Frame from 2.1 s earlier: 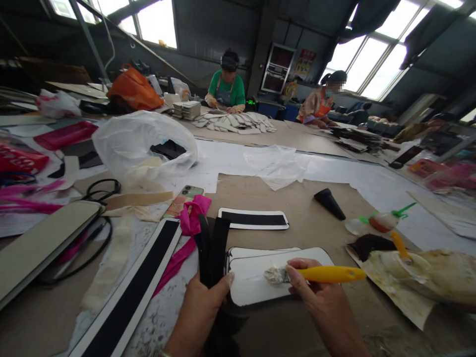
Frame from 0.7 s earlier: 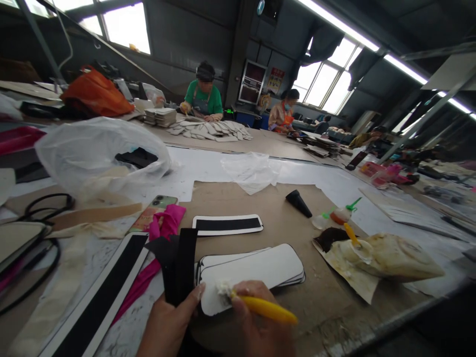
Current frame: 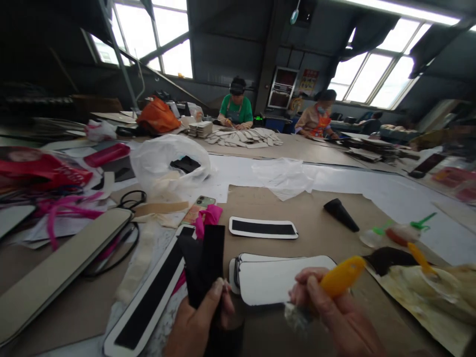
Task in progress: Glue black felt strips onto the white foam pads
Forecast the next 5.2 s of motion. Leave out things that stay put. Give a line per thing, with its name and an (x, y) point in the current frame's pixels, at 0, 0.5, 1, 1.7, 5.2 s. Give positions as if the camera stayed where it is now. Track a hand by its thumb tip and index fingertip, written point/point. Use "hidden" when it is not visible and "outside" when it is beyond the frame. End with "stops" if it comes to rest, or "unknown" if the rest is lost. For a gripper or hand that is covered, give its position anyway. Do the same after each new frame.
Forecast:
yellow-handled glue brush: (331, 286) (281, 290) (370, 272) (266, 259) (364, 257)
bundle of black felt strips: (204, 266) (198, 279) (193, 293) (222, 269) (216, 264)
black felt strip: hidden (247, 282) (336, 291) (277, 285) (290, 281)
right hand: (305, 276)/(293, 280) (255, 291)/(257, 298) (337, 278)/(340, 303) (267, 266)/(268, 269) (338, 260)/(346, 280)

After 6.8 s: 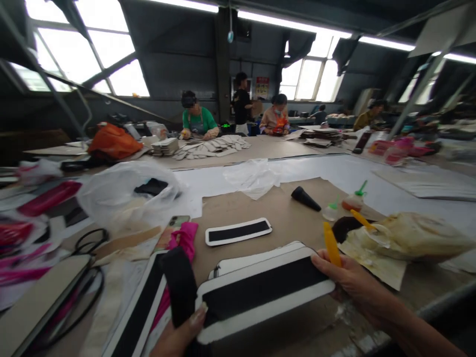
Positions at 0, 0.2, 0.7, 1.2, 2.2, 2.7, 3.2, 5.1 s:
yellow-handled glue brush: (332, 249) (333, 249) (331, 254) (333, 257) (334, 261) (326, 260) (338, 261) (322, 253)
bundle of black felt strips: (180, 287) (182, 294) (185, 291) (180, 299) (190, 295) (191, 295) (192, 295) hidden
white foam pad: (264, 294) (272, 282) (270, 288) (266, 293) (268, 301) (282, 280) (268, 301) (257, 292)
black felt strip: (264, 292) (272, 280) (270, 287) (266, 290) (268, 300) (287, 283) (268, 300) (257, 291)
left hand: (208, 302)/(211, 293) (212, 296)/(212, 300) (213, 301)/(213, 303) (206, 302)/(212, 304) (211, 306)/(209, 304) unknown
right hand: (310, 257)/(318, 273) (309, 256)/(312, 265) (306, 261)/(310, 266) (309, 262)/(311, 274) (309, 269)/(316, 283) (309, 264)/(313, 276) (313, 267)/(318, 279) (301, 257)/(307, 274)

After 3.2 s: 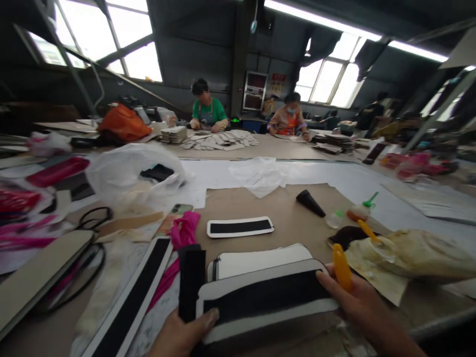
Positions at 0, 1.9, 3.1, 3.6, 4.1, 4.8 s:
yellow-handled glue brush: (342, 270) (326, 260) (312, 241) (312, 235) (312, 229) (267, 193)
bundle of black felt strips: (191, 284) hidden (175, 263) (174, 264) (176, 249) (197, 214)
white foam pad: (266, 299) (255, 290) (247, 268) (257, 268) (250, 255) (236, 207)
black felt strip: (266, 298) (255, 289) (247, 267) (257, 266) (250, 254) (236, 207)
right hand: (315, 272)/(318, 285) (304, 261)/(308, 278) (293, 246)/(298, 260) unknown

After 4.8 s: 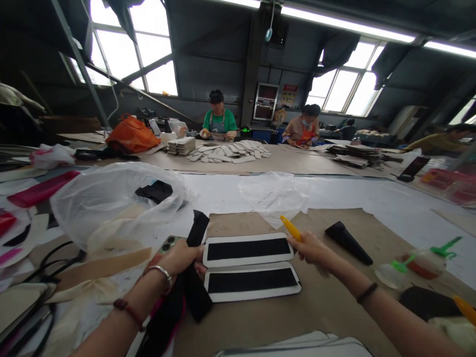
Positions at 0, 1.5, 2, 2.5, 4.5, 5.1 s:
yellow-handled glue brush: (292, 230) outside outside hidden outside hidden
bundle of black felt strips: (192, 266) hidden hidden outside outside hidden
white foam pad: (305, 350) (305, 350) (305, 350) (305, 350) outside outside
right hand: (287, 238)/(296, 249) outside outside unknown

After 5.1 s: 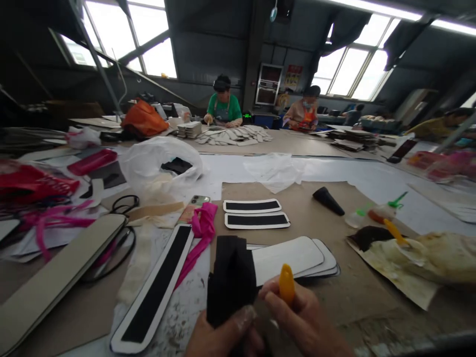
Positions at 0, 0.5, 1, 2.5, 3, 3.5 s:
yellow-handled glue brush: (286, 287) (296, 288) (308, 256) (311, 246) (305, 249) (323, 243)
white foam pad: (281, 261) (281, 261) (281, 261) (272, 265) stops
black felt strip: hidden (265, 296) (293, 279) (272, 265) (270, 271) (273, 265)
right hand: (269, 292)/(268, 303) (273, 289)/(273, 295) (291, 268)/(292, 275) (313, 248)/(316, 253) (311, 249)/(313, 252) (323, 243)/(326, 252)

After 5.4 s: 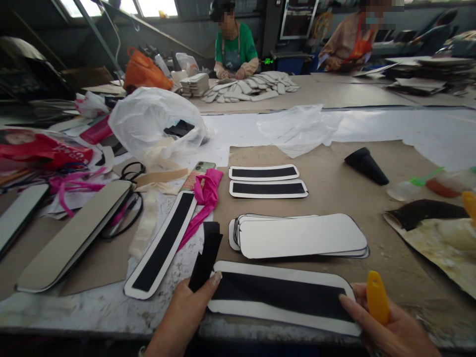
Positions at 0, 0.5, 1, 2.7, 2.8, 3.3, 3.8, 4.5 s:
yellow-handled glue brush: hidden (374, 286) (371, 282) (429, 277) (396, 259) (294, 235) (372, 236) (419, 256)
bundle of black felt strips: (206, 260) (202, 259) (203, 259) (196, 245) (212, 233) (225, 224) (224, 226) (211, 236)
white foam pad: (301, 236) (301, 236) (301, 236) (301, 236) (301, 236) (301, 236) (290, 239) (289, 238)
left hand: (223, 272)/(214, 288) (221, 274)/(209, 295) (220, 269)/(206, 307) (220, 261)/(215, 271) (232, 251)/(225, 263) (243, 241)/(232, 262) (243, 239)/(232, 267) (228, 250)/(228, 259)

